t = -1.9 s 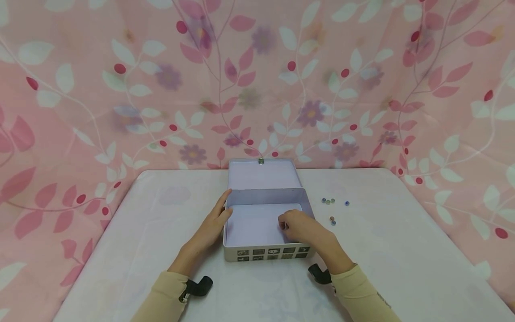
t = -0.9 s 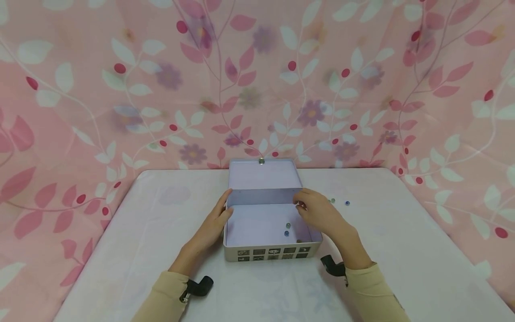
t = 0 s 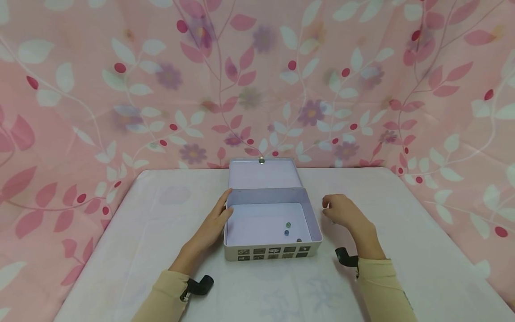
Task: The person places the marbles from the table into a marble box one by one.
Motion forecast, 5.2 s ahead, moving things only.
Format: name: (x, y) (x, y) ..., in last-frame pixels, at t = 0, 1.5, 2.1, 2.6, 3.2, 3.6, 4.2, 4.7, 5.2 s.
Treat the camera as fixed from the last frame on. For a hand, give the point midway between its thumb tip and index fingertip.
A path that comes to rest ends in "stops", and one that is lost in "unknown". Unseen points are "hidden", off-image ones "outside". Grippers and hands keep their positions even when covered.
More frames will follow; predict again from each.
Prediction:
reddish-brown glass marble: hidden (332, 215) (326, 203) (318, 200) (301, 205) (290, 214) (286, 224) stops
right hand: (324, 209) (331, 215) (325, 205) (316, 200) (297, 206) (286, 217) (285, 229) stops

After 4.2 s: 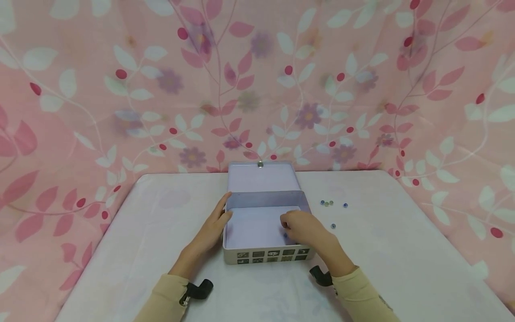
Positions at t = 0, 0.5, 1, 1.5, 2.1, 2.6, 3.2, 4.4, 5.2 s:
teal glass marble: (333, 225) (333, 225) (333, 225) (333, 225) (333, 225) (333, 225) (331, 221) (317, 199) (295, 210)
right hand: (283, 230) (285, 232) (283, 230) (289, 214) (316, 203) (328, 219) (332, 225) (313, 201) (290, 213)

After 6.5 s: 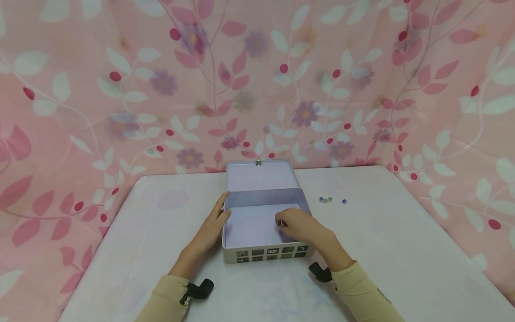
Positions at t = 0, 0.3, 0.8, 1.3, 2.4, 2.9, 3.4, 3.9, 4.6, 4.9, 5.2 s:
dark blue glass marble: (321, 199) (321, 199) (321, 199) (321, 199) (321, 199) (321, 199) (318, 198) (318, 198) (321, 185) (313, 187) (297, 194)
right hand: (277, 229) (277, 229) (276, 222) (290, 204) (320, 195) (321, 199) (315, 200) (316, 201) (318, 187) (310, 189) (293, 199)

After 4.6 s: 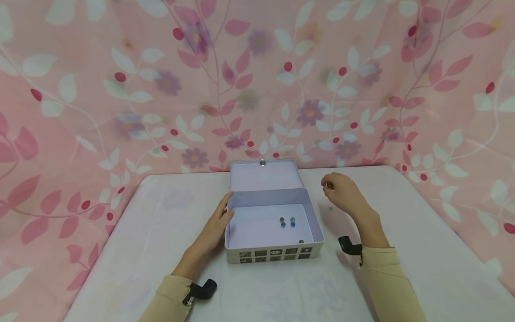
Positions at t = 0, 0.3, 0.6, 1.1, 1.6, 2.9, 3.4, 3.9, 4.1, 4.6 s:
dark blue glass marble: (326, 186) (317, 188) (300, 195) (289, 209) (284, 221) hidden hidden hidden (285, 229) (285, 229)
right hand: (323, 187) (314, 190) (297, 200) (287, 214) (285, 226) (284, 217) (290, 210) (299, 199) (307, 194) (329, 199)

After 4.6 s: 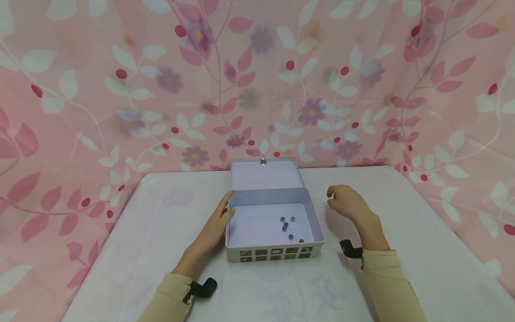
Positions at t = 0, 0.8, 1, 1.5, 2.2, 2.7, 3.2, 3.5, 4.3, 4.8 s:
green glass marble: hidden (329, 208) (328, 209) (327, 206) (320, 196) (307, 198) (294, 208) (288, 214) (287, 222) (292, 225)
right hand: (329, 199) (329, 210) (328, 211) (328, 210) (317, 197) (303, 199) (291, 210) (287, 217) (289, 223) (290, 216)

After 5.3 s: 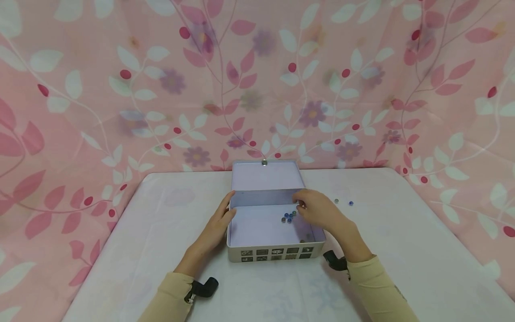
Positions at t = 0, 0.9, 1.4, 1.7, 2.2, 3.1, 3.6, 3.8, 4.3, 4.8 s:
pale gray-green glass marble: (336, 200) (336, 200) (336, 200) (336, 200) (337, 197) (346, 194) (345, 196) (344, 194) (344, 194) (343, 184)
right hand: (295, 207) (324, 192) (339, 196) (336, 201) (337, 197) (345, 195) (347, 195) (344, 195) (344, 197) (342, 185)

